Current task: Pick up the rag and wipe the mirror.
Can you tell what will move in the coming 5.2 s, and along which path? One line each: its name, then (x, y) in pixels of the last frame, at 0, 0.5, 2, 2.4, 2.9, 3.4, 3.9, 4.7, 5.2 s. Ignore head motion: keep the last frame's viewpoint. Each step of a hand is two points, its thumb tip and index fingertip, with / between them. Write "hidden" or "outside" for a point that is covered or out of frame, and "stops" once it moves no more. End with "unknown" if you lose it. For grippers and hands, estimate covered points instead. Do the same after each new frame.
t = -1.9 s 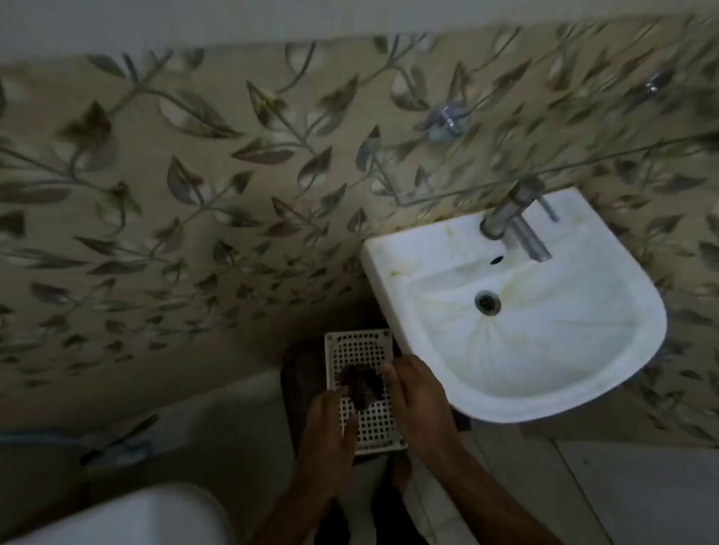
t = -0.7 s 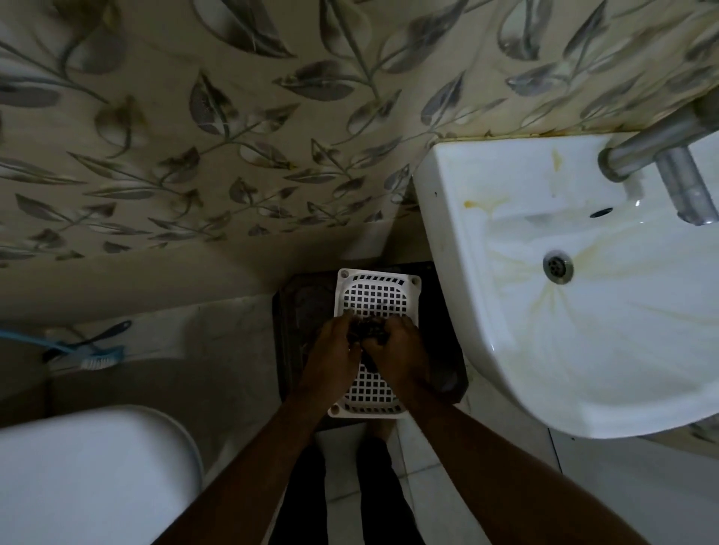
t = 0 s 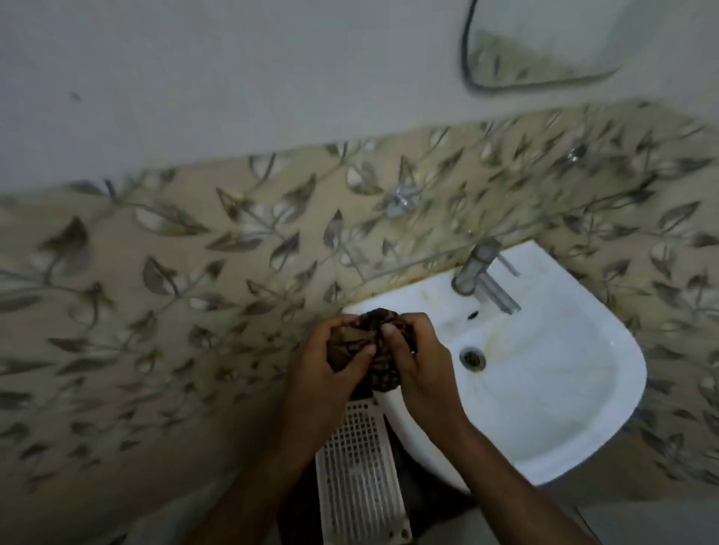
brown checkered rag: (373, 348) (577, 96) outside outside outside hidden hidden outside hidden
left hand: (370, 347)/(364, 322) outside unknown
right hand: (390, 324)/(390, 332) (627, 33)/(584, 40) outside outside outside unknown

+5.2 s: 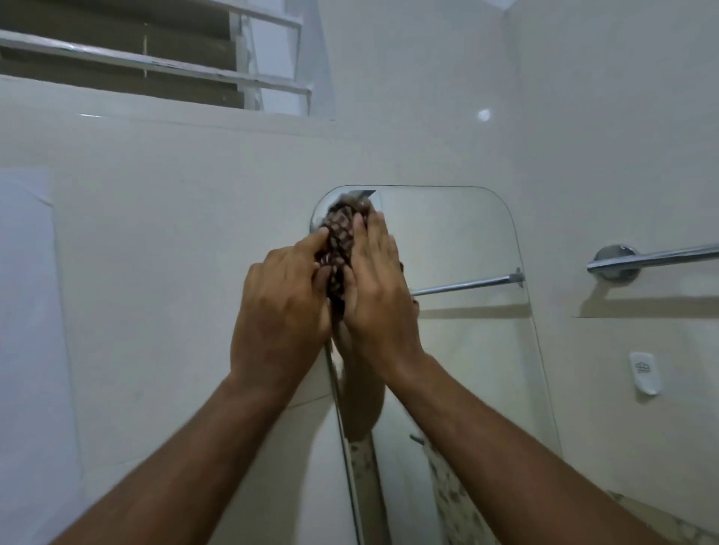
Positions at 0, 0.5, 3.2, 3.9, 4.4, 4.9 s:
brown checkered rag: (342, 244) (350, 239) (496, 229) (346, 287) (346, 345) (346, 422)
left hand: (321, 272)/(322, 243) (327, 274)/(326, 237) (454, 269)/(469, 266) (308, 268)/(299, 217) (288, 263)/(282, 214) (288, 259)/(282, 217)
right hand: (351, 265)/(362, 220) (360, 257)/(365, 209) (501, 234)/(519, 207) (358, 303)/(359, 257) (358, 362)/(348, 317) (361, 428)/(346, 386)

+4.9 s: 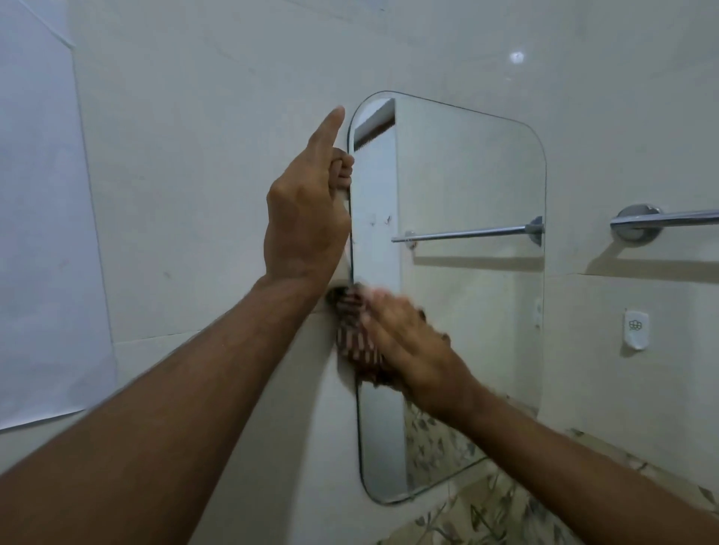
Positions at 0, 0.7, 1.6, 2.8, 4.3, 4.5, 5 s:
brown checkered rag: (362, 335) (367, 355) (390, 299) (436, 379) (410, 402) (436, 362) (512, 324)
left hand: (329, 157)/(327, 110) (347, 183)/(351, 153) (356, 283)/(362, 274) (395, 374)/(406, 360) (397, 381)/(402, 365) (400, 365)/(406, 362) (393, 351)/(402, 338)
right hand: (374, 343)/(366, 300) (385, 360)/(373, 326) (403, 313)/(419, 270) (437, 396)/(466, 363) (414, 421)/(432, 382) (438, 384)/(460, 348) (516, 341)/(539, 315)

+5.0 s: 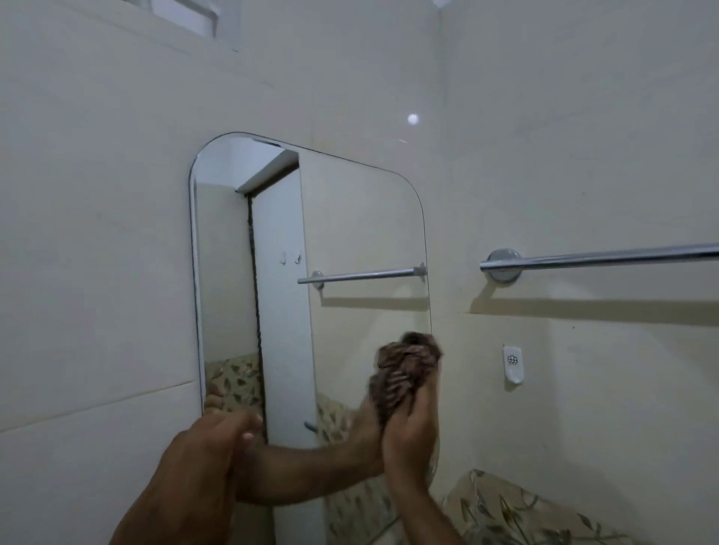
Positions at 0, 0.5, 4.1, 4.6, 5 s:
brown checkered rag: (404, 371) (278, 399) (278, 216) (253, 307) (287, 374)
left hand: (253, 430)/(263, 412) (254, 449)/(273, 434) (288, 488)/(298, 499) (222, 466)/(238, 480) (213, 468)/(233, 483)
right hand: (409, 388)/(428, 359) (290, 426)/(301, 371) (300, 232)/(308, 182) (266, 329)/(273, 277) (297, 389)/(308, 333)

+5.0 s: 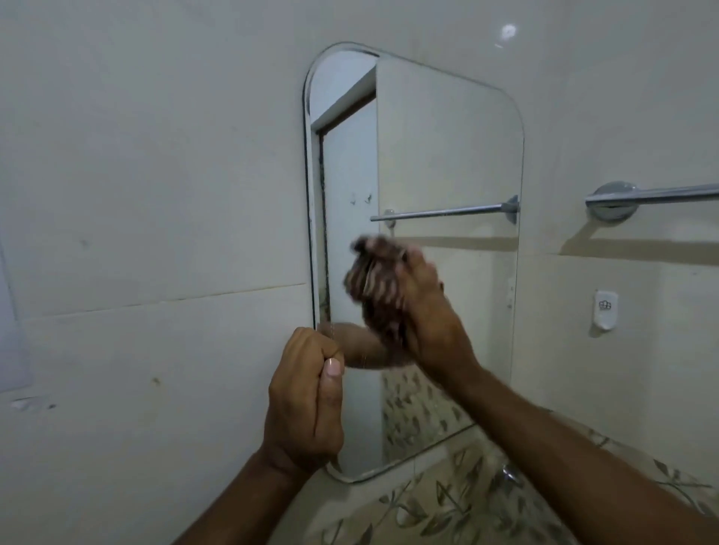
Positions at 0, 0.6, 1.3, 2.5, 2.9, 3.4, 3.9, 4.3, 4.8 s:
brown checkered rag: (381, 287) (353, 462) (361, 467) (437, 355) (361, 421) (492, 373) (423, 402) (482, 381) (370, 468)
left hand: (326, 350)/(340, 365) (305, 370)/(325, 384) (312, 368)/(328, 378) (333, 385)/(352, 359) (334, 373)/(351, 360) (330, 376)/(352, 364) (332, 379)/(353, 365) (341, 368)/(355, 366) (331, 376)/(350, 368)
right hand: (388, 302)/(402, 251) (367, 446)/(339, 429) (382, 456)/(357, 436) (443, 376)/(465, 340) (360, 449)/(380, 408) (498, 386)/(519, 368) (425, 422)/(454, 392) (486, 403)/(507, 381) (366, 500)/(395, 453)

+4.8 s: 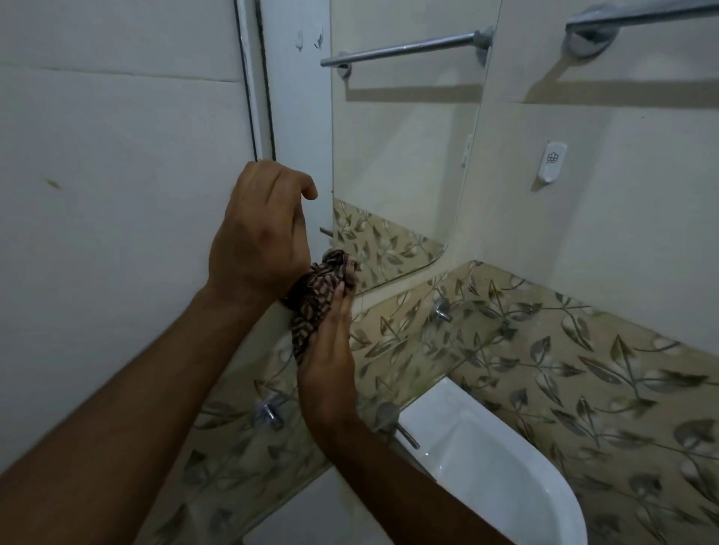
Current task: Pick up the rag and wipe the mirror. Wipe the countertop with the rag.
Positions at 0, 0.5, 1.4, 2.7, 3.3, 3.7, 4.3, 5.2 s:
brown checkered rag: (321, 298) (330, 375) (227, 495) (202, 504) (264, 466) (271, 467) (219, 484) (219, 519)
left hand: (278, 207)/(299, 199) (257, 363)/(266, 353) (151, 505)/(162, 463) (133, 510)/(155, 471) (152, 536)/(179, 518) (213, 489)/(224, 470) (165, 510)/(172, 479) (162, 516)/(179, 487)
right hand: (318, 325)/(345, 283) (326, 362)/(334, 365) (177, 471)/(216, 411) (200, 517)/(205, 458) (267, 471)/(270, 422) (275, 471)/(274, 423) (212, 489)/(211, 436) (223, 529)/(213, 473)

